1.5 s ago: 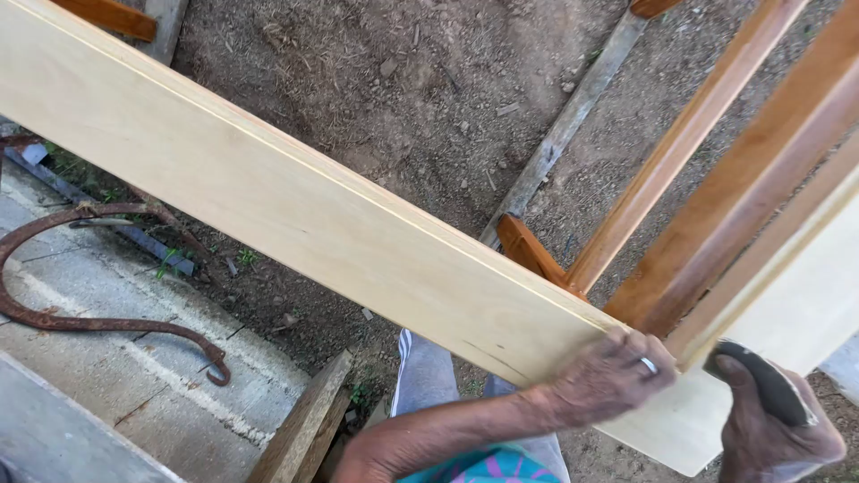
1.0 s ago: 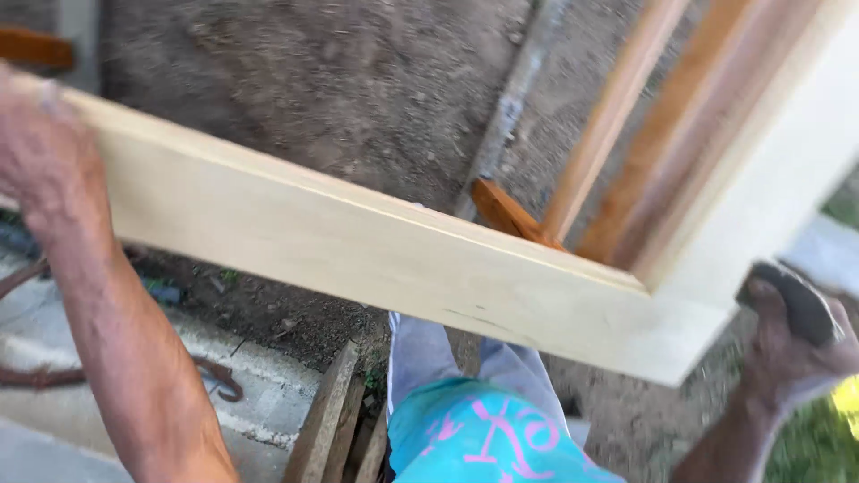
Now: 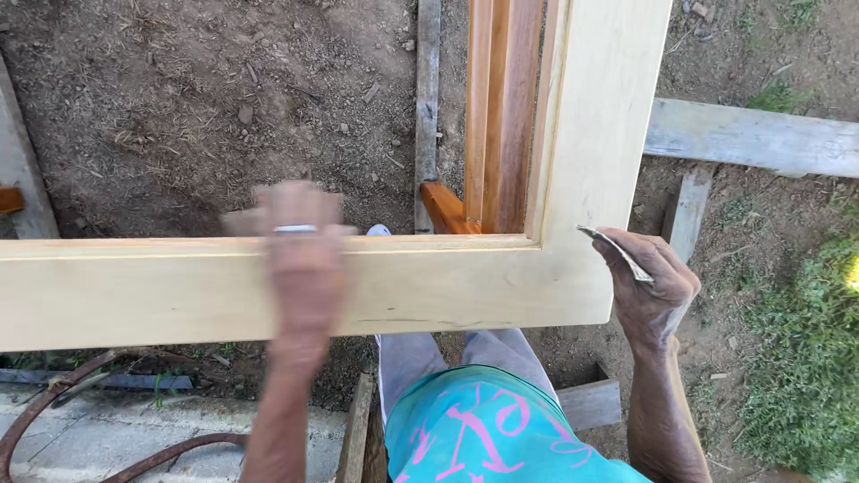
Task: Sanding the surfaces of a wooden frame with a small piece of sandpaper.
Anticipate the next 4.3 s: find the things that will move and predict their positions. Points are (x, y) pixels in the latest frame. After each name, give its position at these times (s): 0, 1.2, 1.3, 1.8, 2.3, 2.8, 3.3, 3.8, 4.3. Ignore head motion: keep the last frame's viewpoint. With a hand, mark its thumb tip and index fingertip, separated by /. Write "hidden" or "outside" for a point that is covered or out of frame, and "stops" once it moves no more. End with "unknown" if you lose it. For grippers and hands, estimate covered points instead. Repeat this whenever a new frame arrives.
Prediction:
folded piece of sandpaper: (617, 252) (670, 234) (676, 236) (672, 243) (623, 242) (649, 204) (595, 203) (487, 238) (474, 255)
left hand: (337, 225)/(331, 205) (579, 285)/(547, 226) (590, 283)/(551, 234) (550, 252)/(526, 226) (449, 211)/(437, 189) (531, 265)/(516, 214) (407, 215)/(407, 205) (201, 230)/(200, 228) (198, 230)/(198, 230)
right hand: (602, 241)/(612, 230) (664, 227)/(673, 221) (672, 233)/(676, 223) (667, 237)/(674, 227) (626, 240)/(632, 219) (641, 202)/(643, 186) (593, 207)/(576, 174) (509, 240)/(481, 223) (489, 262)/(468, 240)

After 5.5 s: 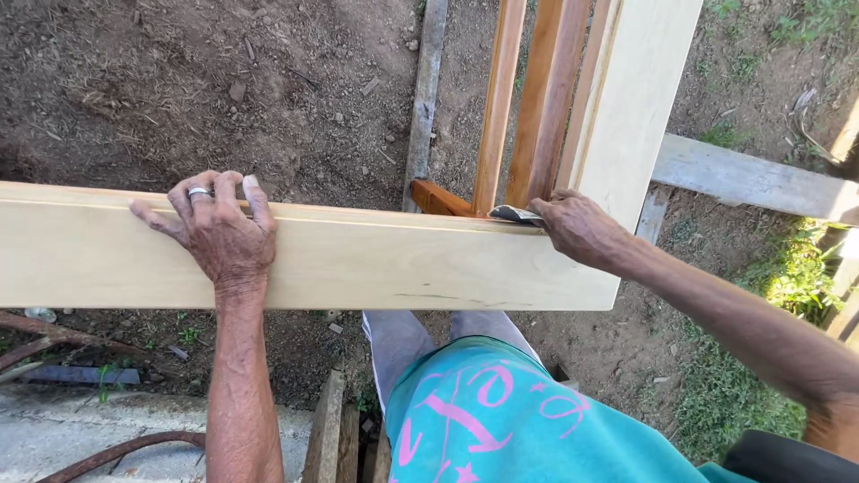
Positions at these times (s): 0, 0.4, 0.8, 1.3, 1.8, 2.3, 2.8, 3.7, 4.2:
folded piece of sandpaper: (518, 215) (517, 213) (385, 222) (428, 224) (453, 225) (499, 220) (481, 199) (535, 223) (531, 222)
left hand: (251, 186)/(244, 188) (250, 185)/(245, 189) (243, 184)/(239, 186) (243, 185)/(241, 191) (235, 186)/(233, 189) (236, 183)/(233, 187) (229, 187)/(228, 187) stops
right hand: (544, 218)/(544, 217) (548, 219)/(546, 218) (418, 233)/(386, 208) (454, 230)/(435, 214) (475, 231)/(463, 220) (526, 225)/(512, 222) (493, 207)/(483, 189) (543, 235)/(538, 223) (538, 239)/(537, 226)

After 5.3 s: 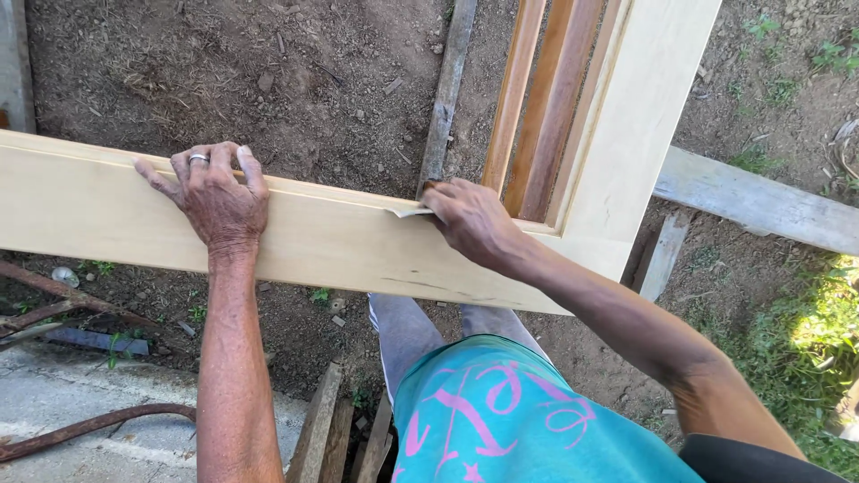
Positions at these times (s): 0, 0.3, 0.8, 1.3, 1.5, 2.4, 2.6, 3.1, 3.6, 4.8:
folded piece of sandpaper: (413, 211) (519, 216) (521, 209) (405, 189) (515, 210) (478, 214) (504, 214) (502, 213) (435, 205) (712, 131)
left hand: (241, 151)/(241, 155) (242, 154)/(242, 157) (241, 150)/(240, 155) (238, 154)/(235, 155) (239, 155)/(237, 157) (231, 152)/(230, 148) (231, 157)/(228, 149) (223, 154)/(226, 151) (221, 161)/(222, 151) (430, 222)/(426, 186)
right hand: (443, 210)/(435, 205) (523, 226)/(524, 219) (525, 224)/(531, 212) (420, 207)/(425, 183) (519, 226)/(528, 204) (483, 224)/(497, 214) (505, 224)/(518, 216) (505, 227)/(509, 206) (442, 216)/(450, 201) (669, 135)/(693, 125)

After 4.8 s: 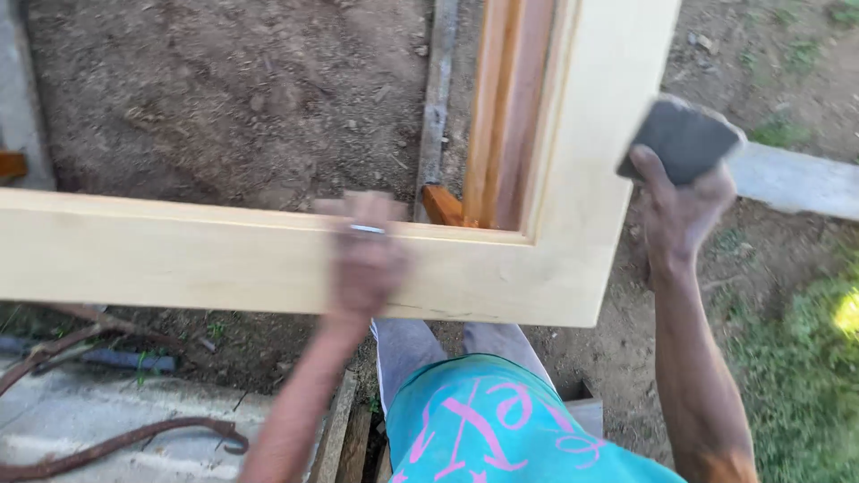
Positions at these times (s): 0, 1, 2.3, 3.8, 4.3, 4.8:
folded piece of sandpaper: (680, 141) (681, 209) (509, 259) (246, 227) (518, 242) (468, 241)
left hand: (401, 246)/(395, 210) (573, 322)/(588, 270) (213, 230)/(186, 212) (187, 225)/(176, 204) (197, 224)/(180, 200) (197, 222)/(185, 204)
right hand: (635, 147)/(663, 135) (641, 208)/(670, 194) (524, 270)/(510, 242) (281, 227)/(273, 216) (534, 250)/(520, 231) (496, 238)/(481, 227)

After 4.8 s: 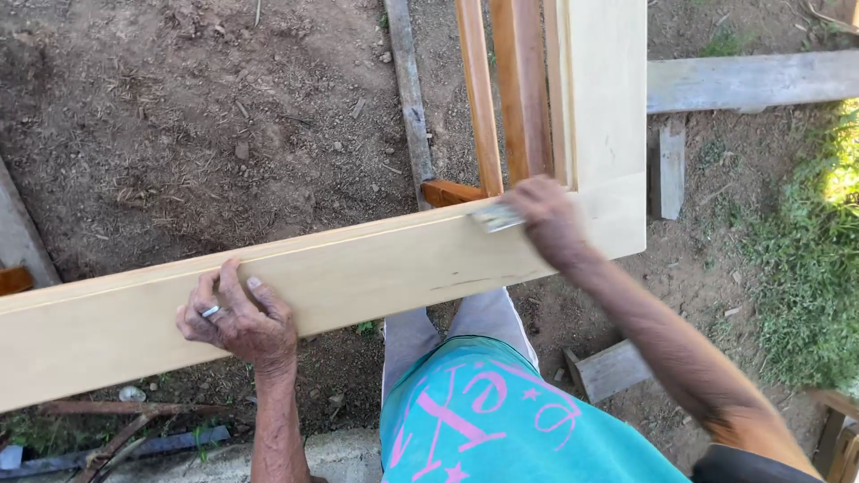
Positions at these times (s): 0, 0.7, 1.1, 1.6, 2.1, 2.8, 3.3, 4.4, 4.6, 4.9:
folded piece of sandpaper: (499, 216) (489, 231) (430, 253) (544, 226) (497, 247) (529, 219) (534, 221) (526, 211) (466, 243) (514, 233)
right hand: (524, 204)/(508, 199) (505, 224)/(496, 210) (455, 251)/(441, 223) (557, 226)/(546, 199) (514, 249)/(508, 217) (550, 221)/(543, 195) (557, 222)/(548, 195) (553, 209)/(544, 184) (488, 244)/(480, 214) (539, 240)/(527, 203)

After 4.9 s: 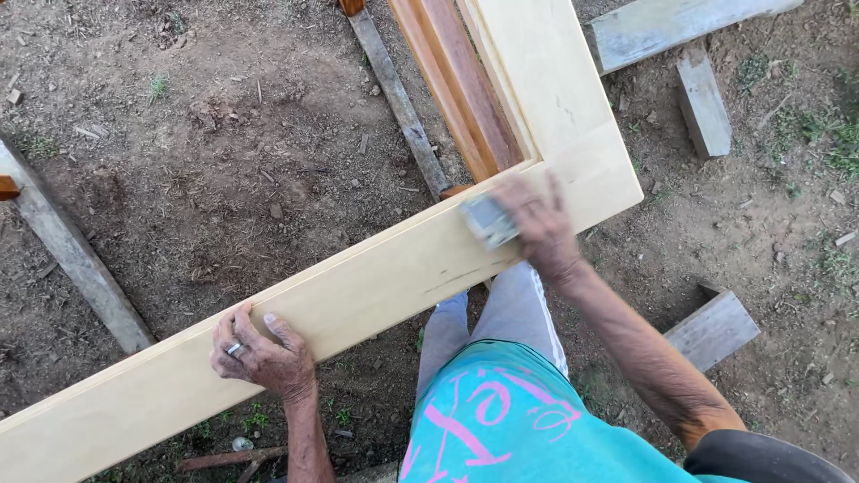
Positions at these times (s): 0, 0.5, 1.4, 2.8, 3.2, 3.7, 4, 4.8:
folded piece of sandpaper: (491, 220) (445, 235) (390, 264) (386, 274) (445, 241) (458, 253) (495, 219) (518, 187)
left hand: (269, 315)/(246, 307) (263, 316)/(240, 308) (270, 312)/(245, 302) (365, 317)/(333, 281) (105, 442)/(76, 466) (265, 314)/(229, 297) (264, 307)/(234, 297) (264, 303)/(235, 290)
right hand: (520, 220)/(494, 188) (469, 223)/(445, 202) (419, 261)/(393, 235) (400, 262)/(372, 242) (463, 236)/(432, 213) (472, 251)/(448, 222) (502, 230)/(500, 189) (550, 187)/(523, 153)

